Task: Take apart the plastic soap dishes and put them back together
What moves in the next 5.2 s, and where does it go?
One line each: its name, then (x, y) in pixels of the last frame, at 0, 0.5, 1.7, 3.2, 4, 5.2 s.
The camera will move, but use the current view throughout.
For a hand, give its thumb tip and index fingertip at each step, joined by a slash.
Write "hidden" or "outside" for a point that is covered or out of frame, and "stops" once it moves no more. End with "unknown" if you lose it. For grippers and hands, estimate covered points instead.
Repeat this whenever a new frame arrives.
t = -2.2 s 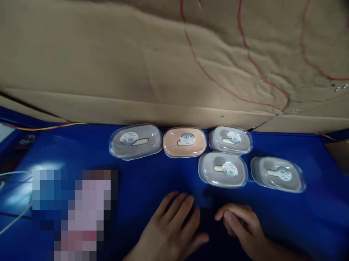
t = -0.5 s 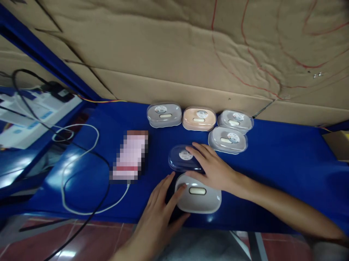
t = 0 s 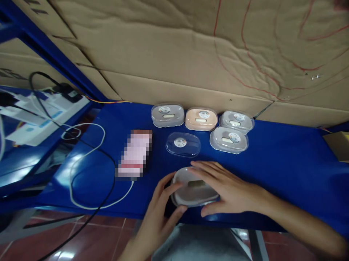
grey slotted soap dish tray: (195, 186) (206, 176) (178, 162) stops
cream soap dish base: (195, 193) (197, 204) (172, 196) (172, 196) (172, 196) (174, 195)
clear soap dish lid with sticker: (230, 138) (230, 138) (239, 175) (220, 142) stops
grey slotted soap dish tray: (228, 141) (228, 141) (236, 178) (237, 178) (219, 168) (219, 168)
cream soap dish base: (227, 140) (227, 140) (235, 177) (236, 215) (228, 207) (223, 208)
clear soap dish lid with sticker: (237, 120) (237, 120) (237, 120) (237, 120) (238, 125) (245, 128)
grey slotted soap dish tray: (236, 123) (236, 123) (236, 123) (236, 123) (237, 128) (244, 130)
cream soap dish base: (236, 123) (236, 123) (236, 123) (236, 123) (238, 128) (243, 130)
left hand: (180, 202)/(182, 185) (192, 218)/(196, 203) (227, 227)/(225, 202) (223, 236)/(231, 230) (222, 226)/(225, 219) (176, 213)/(163, 186)
right hand: (200, 212)/(187, 170) (205, 195)/(203, 168) (244, 197)/(238, 166) (241, 193)/(232, 172) (242, 136)/(240, 122) (190, 179)/(182, 170)

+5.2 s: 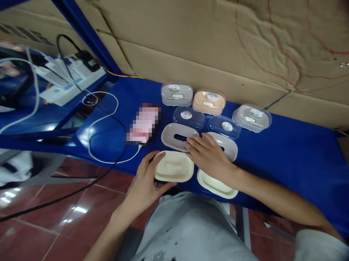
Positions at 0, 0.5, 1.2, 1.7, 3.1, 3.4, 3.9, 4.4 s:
clear soap dish lid with sticker: (189, 117) (189, 117) (185, 117) (174, 142) (172, 146) (175, 144) (180, 127) (184, 116)
grey slotted soap dish tray: (179, 137) (176, 154) (173, 150) (173, 147) (171, 149) (174, 147) (179, 129) (185, 118)
cream soap dish base: (173, 166) (175, 161) (173, 150) (174, 148) (172, 148) (175, 147) (181, 129) (185, 119)
left hand: (173, 180)/(165, 154) (171, 171)/(147, 140) (158, 150)/(162, 141) (156, 148)/(163, 141) (151, 148)/(161, 143) (163, 154)/(163, 139) (165, 156)/(160, 139) (196, 188)/(197, 163)
right hand: (189, 154)/(184, 145) (189, 171)/(181, 166) (186, 130)/(182, 113) (172, 155)/(170, 128) (173, 166)/(164, 138) (175, 164)/(168, 134) (181, 141)/(173, 120) (215, 193)/(210, 172)

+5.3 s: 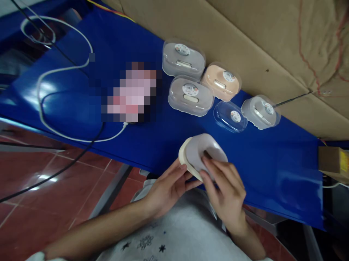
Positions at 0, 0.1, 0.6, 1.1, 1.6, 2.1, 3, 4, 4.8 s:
clear soap dish lid with sticker: (190, 94) (190, 94) (190, 94) (190, 94) (190, 94) (190, 94) (190, 94) (240, 154) (302, 146)
grey slotted soap dish tray: (190, 98) (190, 98) (190, 98) (190, 98) (190, 98) (190, 98) (190, 98) (240, 156) (299, 148)
clear soap dish lid with sticker: (231, 117) (231, 117) (228, 117) (235, 130) (213, 141) (217, 146) (214, 142) (276, 166) (327, 180)
grey slotted soap dish tray: (207, 154) (204, 156) (197, 145) (209, 143) (207, 138) (210, 142) (215, 142) (275, 167) (323, 182)
cream soap dish base: (195, 159) (196, 161) (197, 145) (210, 143) (208, 140) (211, 145) (212, 140) (269, 165) (315, 179)
clear soap dish lid with sticker: (262, 111) (262, 111) (262, 111) (262, 111) (262, 111) (262, 111) (262, 111) (262, 111) (269, 109)
left hand: (187, 165)/(193, 155) (186, 164)/(194, 155) (186, 147)/(188, 132) (201, 144)/(201, 128) (197, 143)/(202, 130) (200, 155)/(202, 135) (199, 148)/(195, 135) (218, 158)/(234, 148) (199, 154)/(209, 141)
right hand: (205, 173)/(204, 158) (200, 176)/(199, 160) (226, 138)/(230, 117) (231, 142)/(240, 120) (210, 161)/(219, 133) (208, 171)/(224, 139) (212, 168)/(227, 128) (257, 173)/(280, 155) (247, 133)/(262, 115)

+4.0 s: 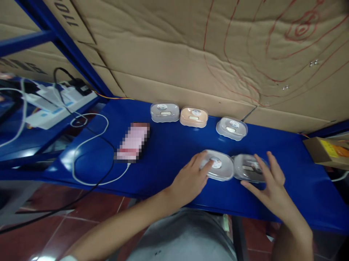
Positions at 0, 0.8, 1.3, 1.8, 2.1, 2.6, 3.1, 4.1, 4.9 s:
clear soap dish lid with sticker: (218, 165) (257, 148) stops
grey slotted soap dish tray: (218, 167) (255, 150) stops
clear soap dish lid with sticker: (252, 167) (291, 170) stops
grey slotted soap dish tray: (250, 169) (289, 172) stops
cream soap dish base: (248, 168) (286, 171) stops
clear soap dish lid with sticker: (232, 128) (231, 125) (201, 167) (215, 136) stops
grey slotted soap dish tray: (231, 130) (229, 127) (199, 170) (195, 168) (196, 165) (201, 152) stops
cream soap dish base: (231, 130) (229, 127) (198, 172) (196, 171) (194, 180) (199, 188) (208, 182) stops
clear soap dish lid with sticker: (194, 116) (194, 116) (194, 116) (194, 116) (194, 116) (194, 116) (192, 115) (183, 123) (187, 126)
peach slotted soap dish tray: (194, 118) (194, 118) (194, 118) (194, 118) (194, 118) (194, 118) (191, 118) (172, 155) (176, 141)
cream soap dish base: (194, 119) (194, 119) (194, 119) (194, 119) (194, 119) (194, 119) (193, 118) (172, 156) (166, 168)
left hand: (205, 173)/(214, 161) (187, 173)/(192, 161) (192, 183)/(190, 153) (191, 186)/(184, 156) (190, 186)/(181, 156) (188, 198)/(190, 187) (196, 194)/(196, 177) (169, 159)/(160, 144) (162, 177)/(154, 153)
right hand: (243, 179)/(252, 157) (225, 146)/(229, 130) (207, 180)/(204, 154) (202, 177)/(197, 150) (201, 180)/(194, 157) (202, 170)/(200, 154) (193, 128)/(191, 109) (179, 132)/(181, 118) (169, 151)/(168, 133)

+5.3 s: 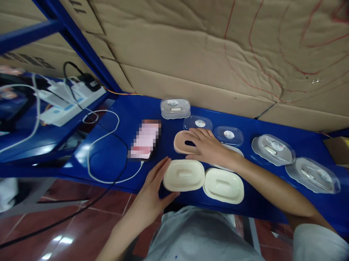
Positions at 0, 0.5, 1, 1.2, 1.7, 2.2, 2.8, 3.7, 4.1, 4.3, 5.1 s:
clear soap dish lid with sticker: (228, 136) (228, 136) (228, 136) (228, 136) (228, 136) (228, 136) (228, 136) (228, 163) (229, 162) (231, 161) (237, 138)
grey slotted soap dish tray: (232, 154) (232, 154) (227, 156) (233, 161) (226, 189) (229, 193) (229, 179) (226, 166) (225, 165) (227, 165) (239, 136)
cream soap dish base: (224, 186) (224, 186) (224, 186) (224, 186) (224, 190) (230, 193) (230, 179) (228, 164) (227, 162) (230, 162) (235, 140)
left hand: (175, 189)/(171, 161) (169, 199)/(171, 205) (204, 211)/(215, 213) (207, 221)/(214, 203) (205, 205)/(208, 182) (209, 208)/(214, 190) (219, 187)/(212, 166) (208, 168)/(216, 158) (209, 170)/(218, 160) (212, 173)/(217, 160) (186, 185)/(173, 161)
right hand: (186, 158)/(181, 137) (222, 177)/(219, 177) (233, 178)/(229, 164) (241, 178)/(236, 167) (235, 209)/(228, 203) (229, 210)/(227, 200) (236, 198)/(231, 182) (226, 182)/(224, 152) (224, 190)/(222, 155) (225, 185)/(224, 152) (201, 152)/(194, 148)

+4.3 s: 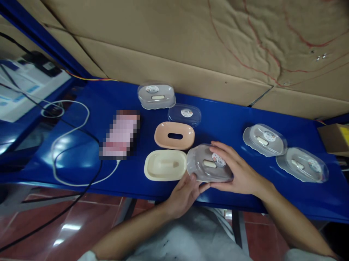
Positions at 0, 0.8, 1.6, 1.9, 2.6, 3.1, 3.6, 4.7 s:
clear soap dish lid with sticker: (212, 162) (216, 134) stops
grey slotted soap dish tray: (209, 165) (228, 129) stops
cream soap dish base: (209, 164) (213, 137) stops
clear soap dish lid with sticker: (184, 115) (184, 115) (184, 115) (184, 115) (173, 139) (165, 154) (190, 111) (202, 119)
peach slotted soap dish tray: (174, 136) (173, 134) (172, 159) (164, 154) (163, 153) (161, 157) (189, 114) (202, 122)
cream soap dish base: (165, 165) (170, 170) (169, 161) (163, 154) (164, 153) (163, 156) (190, 116) (202, 123)
clear soap dish lid with sticker: (156, 95) (156, 95) (156, 95) (156, 95) (156, 95) (156, 95) (156, 95) (180, 164)
grey soap dish tray with cream base: (158, 98) (158, 98) (158, 98) (158, 98) (158, 98) (158, 98) (158, 98) (181, 168)
left hand: (195, 172)/(203, 155) (167, 184)/(152, 159) (161, 170)/(159, 152) (153, 160)/(150, 147) (153, 159)/(153, 146) (154, 162)/(156, 148) (155, 164)/(157, 149) (177, 192)/(157, 166)
right hand: (211, 182)/(210, 147) (185, 147)/(178, 143) (176, 184)/(167, 172) (187, 154)/(177, 143) (173, 148)/(176, 125) (169, 171)/(171, 138) (187, 123)/(188, 98) (178, 185)/(175, 158)

